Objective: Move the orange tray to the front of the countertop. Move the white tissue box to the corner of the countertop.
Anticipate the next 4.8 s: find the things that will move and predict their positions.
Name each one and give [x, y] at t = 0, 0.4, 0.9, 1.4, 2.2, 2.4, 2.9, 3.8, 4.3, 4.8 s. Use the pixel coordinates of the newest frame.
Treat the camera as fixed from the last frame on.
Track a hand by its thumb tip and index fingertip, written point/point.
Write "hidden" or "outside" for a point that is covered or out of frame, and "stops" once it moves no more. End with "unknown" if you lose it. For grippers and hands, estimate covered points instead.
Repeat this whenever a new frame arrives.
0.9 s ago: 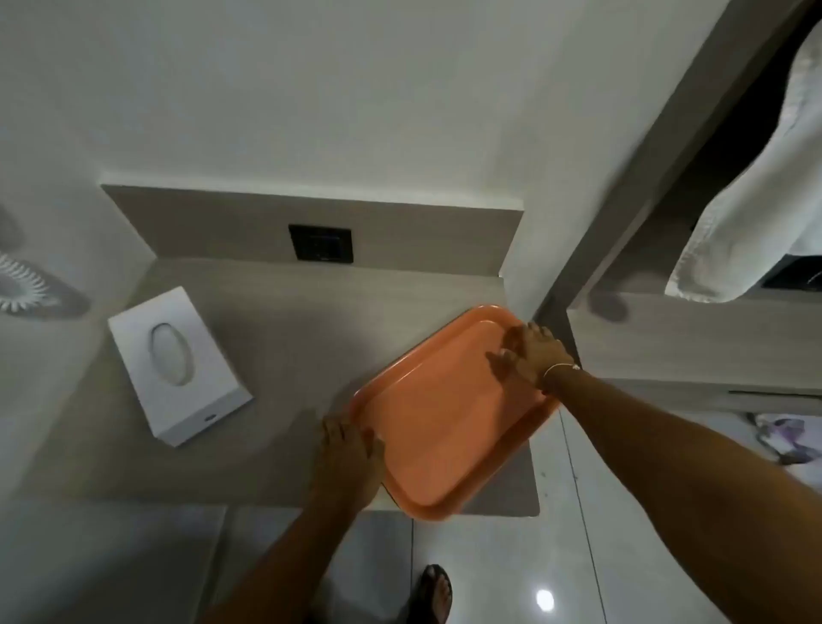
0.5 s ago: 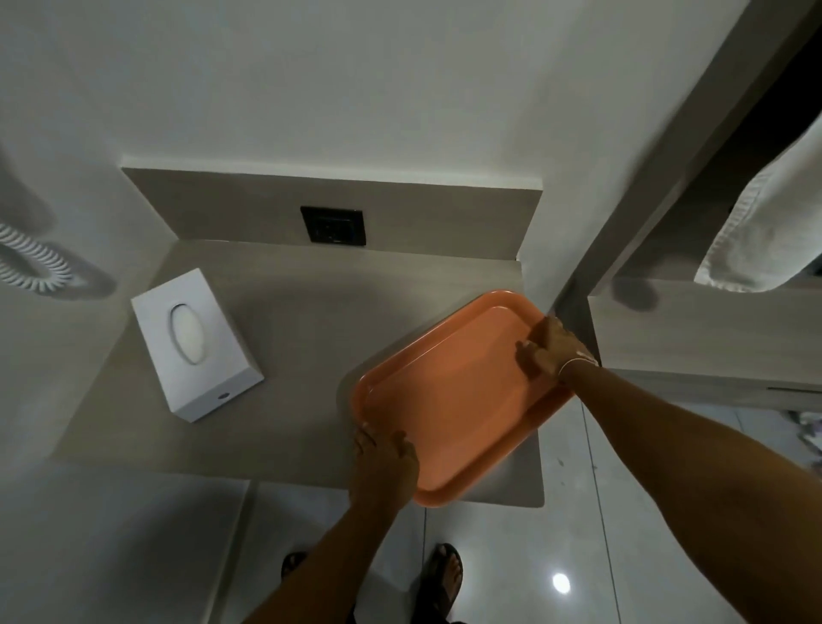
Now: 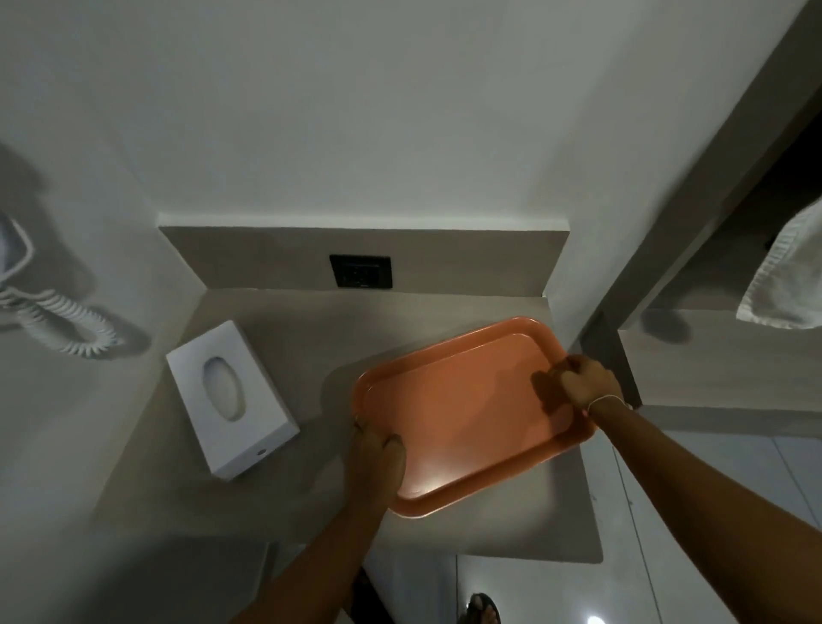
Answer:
orange plastic tray: [470, 414] [413, 366] [403, 356] [401, 352] [401, 339] stops
white tissue box: [230, 399] [230, 399] [230, 399] [230, 399] [230, 399] [230, 399] [229, 394] [214, 339] [202, 330] [195, 331]
left hand: [393, 440]/[380, 426] [319, 337]/[325, 340] [321, 329]/[320, 332] [361, 423]/[342, 385] [344, 399]/[324, 360] [269, 392]/[241, 362] [210, 418]/[178, 403] [175, 349]/[177, 335] [176, 351]/[162, 330] [178, 463]/[165, 443]
right hand: [555, 375]/[558, 367] [498, 357]/[495, 358] [478, 357]/[480, 347] [422, 429]/[438, 388] [412, 408]/[426, 368] [338, 394]/[347, 350] [245, 395]/[247, 358] [221, 360]/[239, 322] [214, 356]/[230, 322] [243, 418]/[212, 380]

